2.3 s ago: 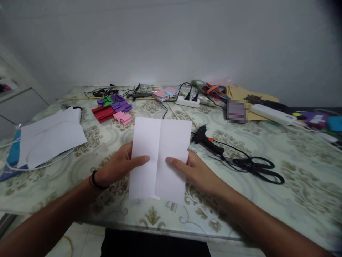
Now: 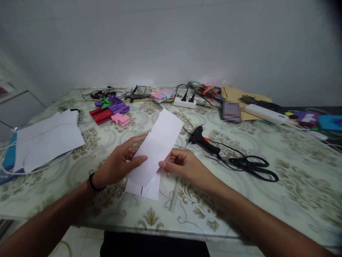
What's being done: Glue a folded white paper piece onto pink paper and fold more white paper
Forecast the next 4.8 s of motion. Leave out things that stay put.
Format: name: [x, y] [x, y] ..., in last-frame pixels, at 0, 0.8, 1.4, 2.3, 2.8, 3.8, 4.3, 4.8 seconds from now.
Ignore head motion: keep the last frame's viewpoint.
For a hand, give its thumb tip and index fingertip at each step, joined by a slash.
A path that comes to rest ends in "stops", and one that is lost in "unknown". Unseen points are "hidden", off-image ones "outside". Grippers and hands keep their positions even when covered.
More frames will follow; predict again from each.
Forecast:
creased white paper sheet: [157, 146] [179, 151] [182, 152] [150, 139] [171, 145] [171, 142] [166, 150] [164, 150]
left hand: [148, 158]/[149, 138] [151, 163]/[144, 175] [153, 167]/[143, 179] [137, 145]/[138, 146] [147, 149]/[147, 156] [156, 156]/[160, 165] [152, 165]/[152, 171] [159, 163]/[153, 166]
right hand: [157, 165]/[161, 167] [160, 168]/[162, 171] [163, 167]/[168, 174] [177, 150]/[179, 151] [171, 159]/[171, 159] [168, 153]/[170, 168] unknown

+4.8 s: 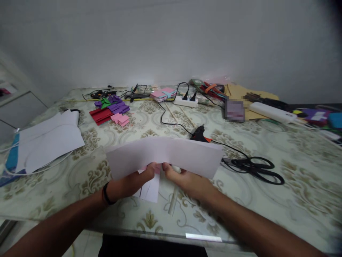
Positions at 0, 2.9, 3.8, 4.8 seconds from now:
creased white paper sheet: [163, 152] [188, 154] [157, 147] [151, 148]
left hand: [157, 165]/[152, 169] [158, 167]/[156, 175] [152, 161]/[138, 177] [148, 156]/[152, 155]

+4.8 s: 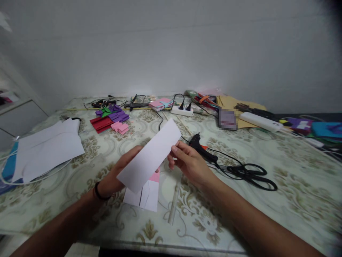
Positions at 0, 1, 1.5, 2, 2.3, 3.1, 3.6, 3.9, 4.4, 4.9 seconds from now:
creased white paper sheet: [151, 156] [149, 164] [154, 161] [156, 169] [156, 168] [161, 158] [160, 155] [159, 149] [155, 157] [151, 158]
left hand: [148, 163]/[152, 162] [150, 161]/[155, 156] [158, 168]/[156, 166] [159, 172]/[158, 167] [162, 180]/[158, 164] [167, 203]/[163, 159] [161, 183]/[161, 159] [161, 180]/[159, 158] [147, 165]/[146, 144] [147, 159]/[149, 148]
right hand: [170, 146]/[170, 153] [160, 161]/[160, 156] [153, 181]/[154, 159] [150, 187]/[151, 156] [148, 191]/[150, 157] [152, 182]/[151, 156] [155, 176]/[152, 149] [157, 171]/[152, 149] [165, 158]/[160, 148] [163, 156]/[170, 128]

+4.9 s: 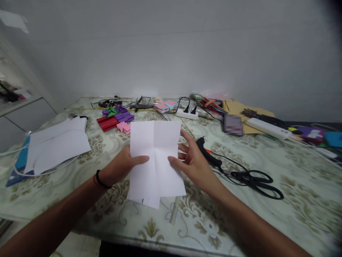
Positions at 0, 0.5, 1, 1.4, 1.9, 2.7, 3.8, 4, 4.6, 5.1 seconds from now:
creased white paper sheet: [156, 158] [151, 167] [157, 171] [157, 183] [151, 174] [155, 171] [159, 169] [159, 170] [157, 163] [158, 161]
left hand: [152, 159]/[154, 148] [146, 161]/[149, 151] [148, 170]/[150, 163] [146, 156]/[145, 159] [140, 148]/[140, 146] [147, 162]/[150, 152] [148, 160]/[152, 165] [152, 163]/[144, 172] [149, 158]/[146, 157] [146, 157]/[146, 164]
right hand: [168, 157]/[175, 131] [168, 173]/[158, 169] [171, 171]/[166, 174] [167, 180]/[162, 176] [162, 188]/[153, 183] [167, 178]/[161, 176] [166, 171]/[169, 176] [165, 172]/[168, 174] [165, 162]/[167, 169] [167, 161]/[166, 155]

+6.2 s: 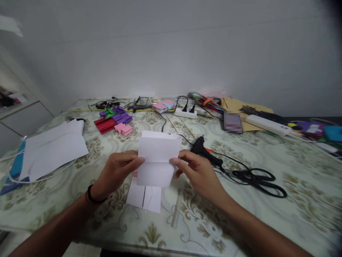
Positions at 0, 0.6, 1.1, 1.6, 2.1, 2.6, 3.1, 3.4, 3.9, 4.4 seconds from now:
creased white paper sheet: [158, 159] [156, 161] [159, 168] [145, 144] [157, 154] [157, 157] [158, 171] [156, 161] [158, 168] [163, 169]
left hand: [144, 158]/[135, 173] [144, 159]/[139, 171] [149, 168]/[141, 182] [132, 143]/[138, 150] [146, 161]/[131, 177] [149, 167]/[149, 172] [147, 171]/[158, 162] [145, 167]/[148, 164] [150, 174]/[149, 177] [150, 168]/[144, 165]
right hand: [170, 158]/[170, 163] [172, 159]/[171, 168] [176, 155]/[177, 168] [172, 164]/[165, 167] [170, 175]/[174, 179] [185, 164]/[161, 159] [191, 157]/[167, 169] [190, 149]/[169, 163] [169, 163]/[165, 155] [167, 165]/[164, 159]

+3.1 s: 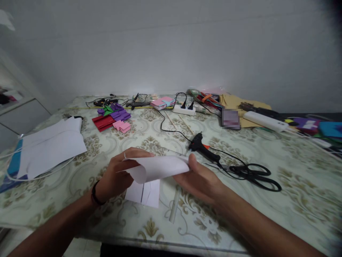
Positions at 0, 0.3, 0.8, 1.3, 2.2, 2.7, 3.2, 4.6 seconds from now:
creased white paper sheet: [156, 167] [154, 157] [156, 164] [161, 166] [161, 168] [161, 168] [163, 167] [164, 164]
left hand: [145, 167]/[156, 159] [143, 163]/[146, 161] [148, 171]/[147, 173] [148, 164]/[142, 162] [148, 164]/[142, 175] [148, 165]/[142, 176] [151, 172]/[146, 176] [150, 170]/[144, 179]
right hand: [188, 152]/[165, 165] [187, 145]/[167, 159] [167, 160]/[163, 152] [165, 162]/[162, 156] [164, 163]/[162, 157] [164, 162]/[162, 157] [167, 160]/[164, 155] [168, 157]/[165, 154]

